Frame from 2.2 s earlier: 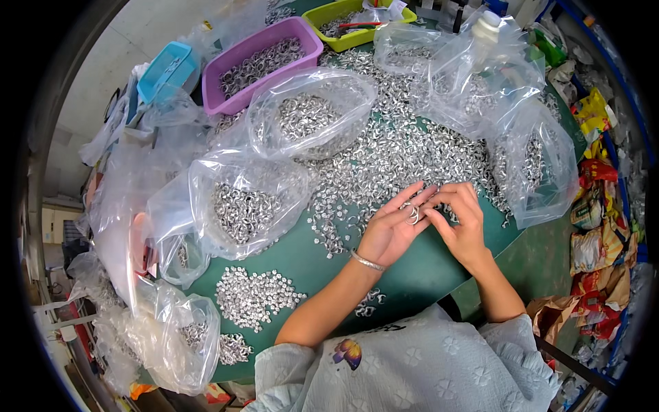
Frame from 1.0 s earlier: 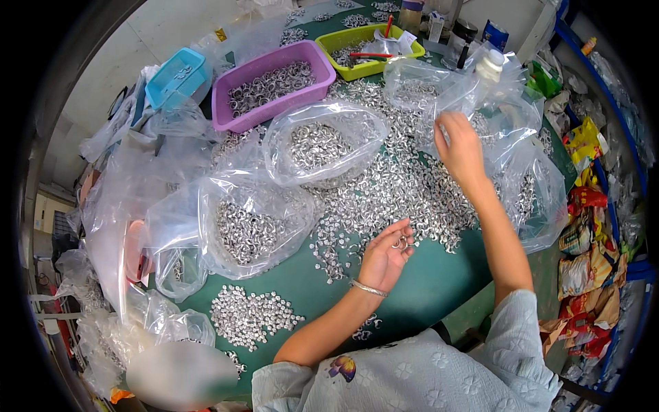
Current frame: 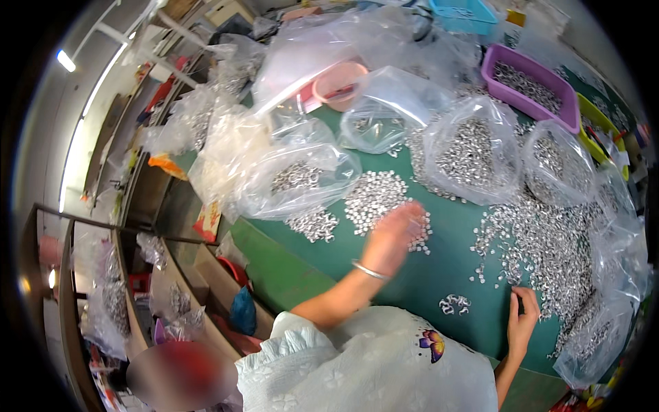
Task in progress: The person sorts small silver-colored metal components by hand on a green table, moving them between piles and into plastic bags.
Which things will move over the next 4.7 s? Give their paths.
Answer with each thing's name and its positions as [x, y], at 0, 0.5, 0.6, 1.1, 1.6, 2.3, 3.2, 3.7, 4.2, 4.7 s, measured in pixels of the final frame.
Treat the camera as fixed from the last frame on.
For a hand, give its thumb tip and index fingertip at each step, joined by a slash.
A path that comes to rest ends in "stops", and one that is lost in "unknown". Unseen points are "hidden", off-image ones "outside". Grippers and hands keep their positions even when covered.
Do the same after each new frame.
small cluster of curved metal pieces: [454, 305] [454, 305] [454, 305] [454, 305] [454, 305] [463, 300] [453, 297] [448, 294] [383, 296] [326, 294]
left hand: [407, 215]/[415, 206] [365, 206]/[363, 185] [444, 266]/[455, 251] [483, 259]/[503, 250] [461, 284]/[482, 260] [447, 319]/[465, 313] [438, 309]/[454, 285] [437, 307]/[448, 288] [409, 306]/[426, 321] [320, 269]/[334, 279]
right hand: [515, 295]/[516, 292] [523, 300]/[535, 285] [513, 289]/[526, 272] [520, 276]/[538, 260] [488, 304]/[502, 281] [485, 300]/[492, 286] [479, 304]/[485, 297] [479, 310]/[484, 301] [414, 325]/[415, 304] [370, 293]/[365, 271]

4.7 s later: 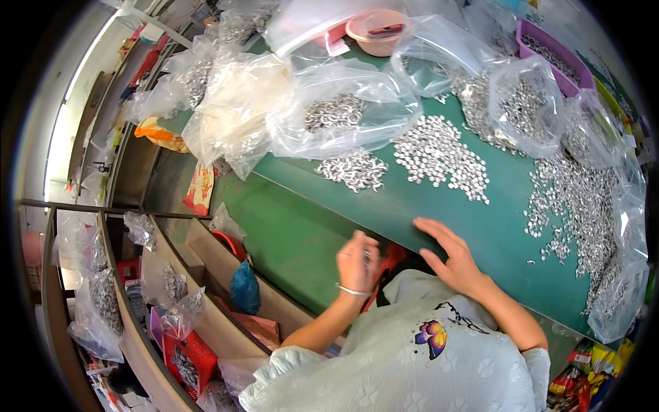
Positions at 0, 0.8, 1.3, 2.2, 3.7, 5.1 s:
clear plastic bag of metal rings: [338, 111] [338, 111] [336, 110] [329, 98] [330, 98] [337, 102]
handful of curved metal pieces: [353, 170] [353, 170] [353, 170] [353, 170] [353, 170] [359, 182]
left hand: [355, 229]/[371, 240] [309, 162]/[311, 153] [312, 150]/[313, 141] [273, 151]/[273, 148] [285, 159]/[265, 143] [343, 166]/[335, 151]
right hand: [424, 252]/[420, 225] [360, 162]/[360, 145] [358, 159]/[359, 145] [338, 128]/[349, 107] [351, 125]/[359, 98] [361, 174]/[364, 148]

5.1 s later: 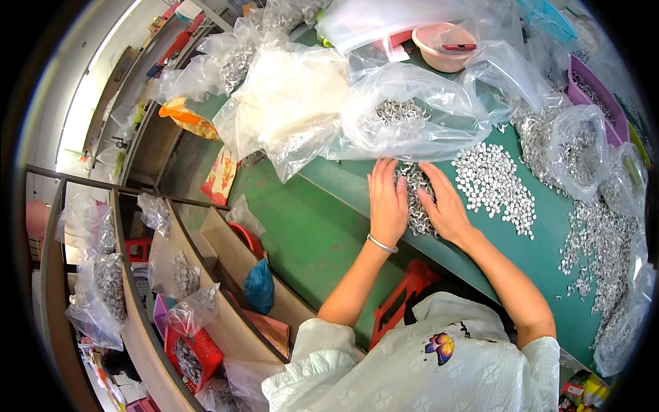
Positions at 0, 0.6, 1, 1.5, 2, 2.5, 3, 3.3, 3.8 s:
handful of curved metal pieces: [416, 201] [407, 213] [404, 227] [406, 233] [412, 232] [419, 227] [447, 225] [514, 219] [584, 237]
left hand: [402, 182]/[395, 164] [389, 238]/[371, 218] [404, 238]/[384, 221] [408, 236]/[387, 220] [412, 228]/[389, 216] [423, 221]/[402, 206] [436, 211]/[424, 198] [493, 203]/[487, 186] [555, 224]/[559, 203]
right hand: [419, 193]/[425, 166] [424, 229]/[426, 205] [419, 233]/[420, 208] [428, 232]/[417, 215] [432, 224]/[418, 211] [441, 218]/[418, 210] [455, 213]/[430, 199] [508, 212]/[489, 189] [562, 238]/[557, 209]

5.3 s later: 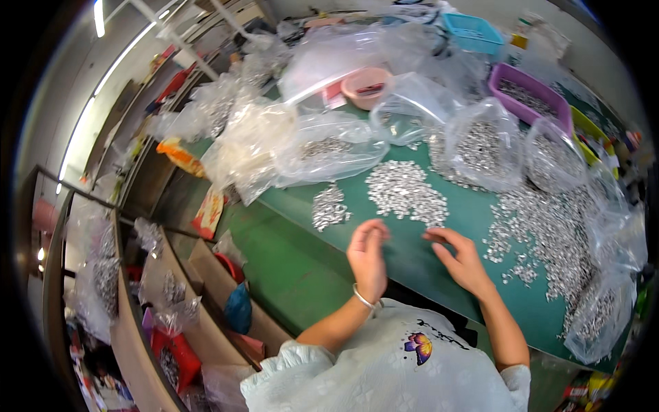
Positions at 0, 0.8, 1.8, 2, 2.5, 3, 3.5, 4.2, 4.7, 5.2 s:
handful of curved metal pieces: [329, 207] [334, 211] [314, 221] [373, 202] [590, 317] hidden hidden hidden hidden hidden
left hand: [380, 232]/[381, 221] [318, 212]/[304, 204] [314, 214]/[314, 204] [372, 193]/[377, 177] [610, 301]/[612, 302] [624, 263]/[634, 254] [523, 253]/[534, 235] [482, 269]/[496, 242] [478, 279]/[498, 262] [486, 278]/[496, 266]
right hand: [437, 246]/[431, 231] [332, 201]/[329, 190] [314, 218]/[311, 215] [377, 198]/[373, 188] [605, 318]/[608, 303] [603, 305]/[608, 303] [545, 260]/[563, 252] [513, 286]/[527, 268] [531, 273]/[537, 261] [512, 284]/[516, 277]

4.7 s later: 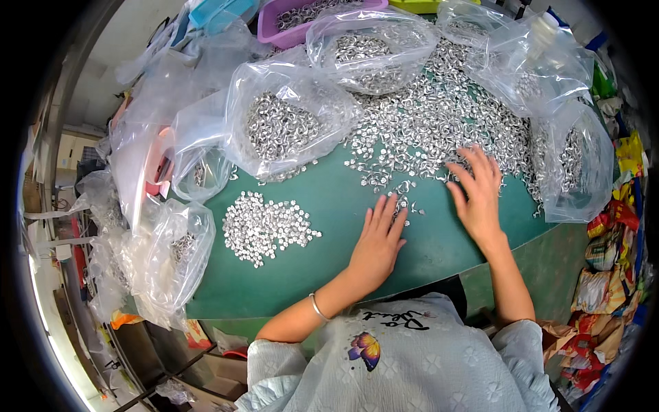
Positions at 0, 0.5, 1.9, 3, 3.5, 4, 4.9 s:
left hand: [398, 238]/[402, 209] [400, 241]/[402, 218] [456, 202]/[467, 178] [471, 196]/[478, 184] [469, 193]/[472, 185] [457, 179]/[462, 171] [461, 181]/[463, 175]
right hand: [452, 186]/[448, 170] [435, 222]/[434, 213] [581, 178]/[580, 170] [498, 186]/[501, 181] [498, 183]/[501, 178] [498, 183]/[500, 177] [514, 199]/[512, 207]

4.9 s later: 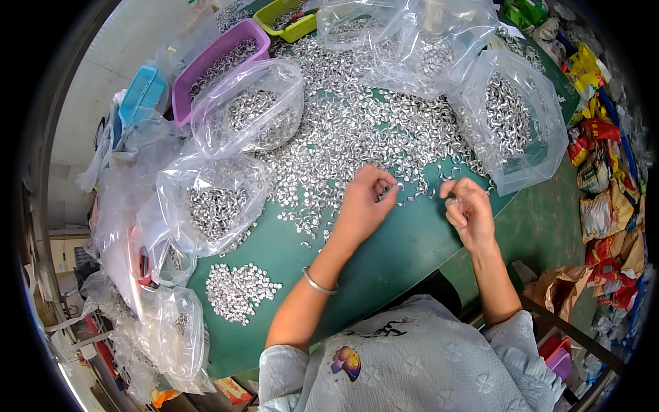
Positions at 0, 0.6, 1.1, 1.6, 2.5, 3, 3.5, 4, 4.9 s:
few small silver metal pieces: [384, 192] [357, 207] [334, 219] [335, 188] [333, 181] [332, 177] [347, 194] hidden hidden
left hand: [392, 191]/[392, 184] [385, 200]/[402, 205] [354, 207]/[354, 203] [349, 184]/[348, 183] [354, 183]/[348, 181] [344, 173]/[344, 175] [339, 166]/[353, 168] [339, 127]/[339, 120] [340, 124]/[346, 126]
right hand: [454, 188]/[455, 196] [386, 214]/[389, 206] [393, 196]/[383, 180] [406, 173]/[406, 168] [413, 156]/[410, 150] [363, 125]/[363, 118] [357, 175]/[349, 169] [359, 120]/[357, 117] [379, 115]/[376, 114]

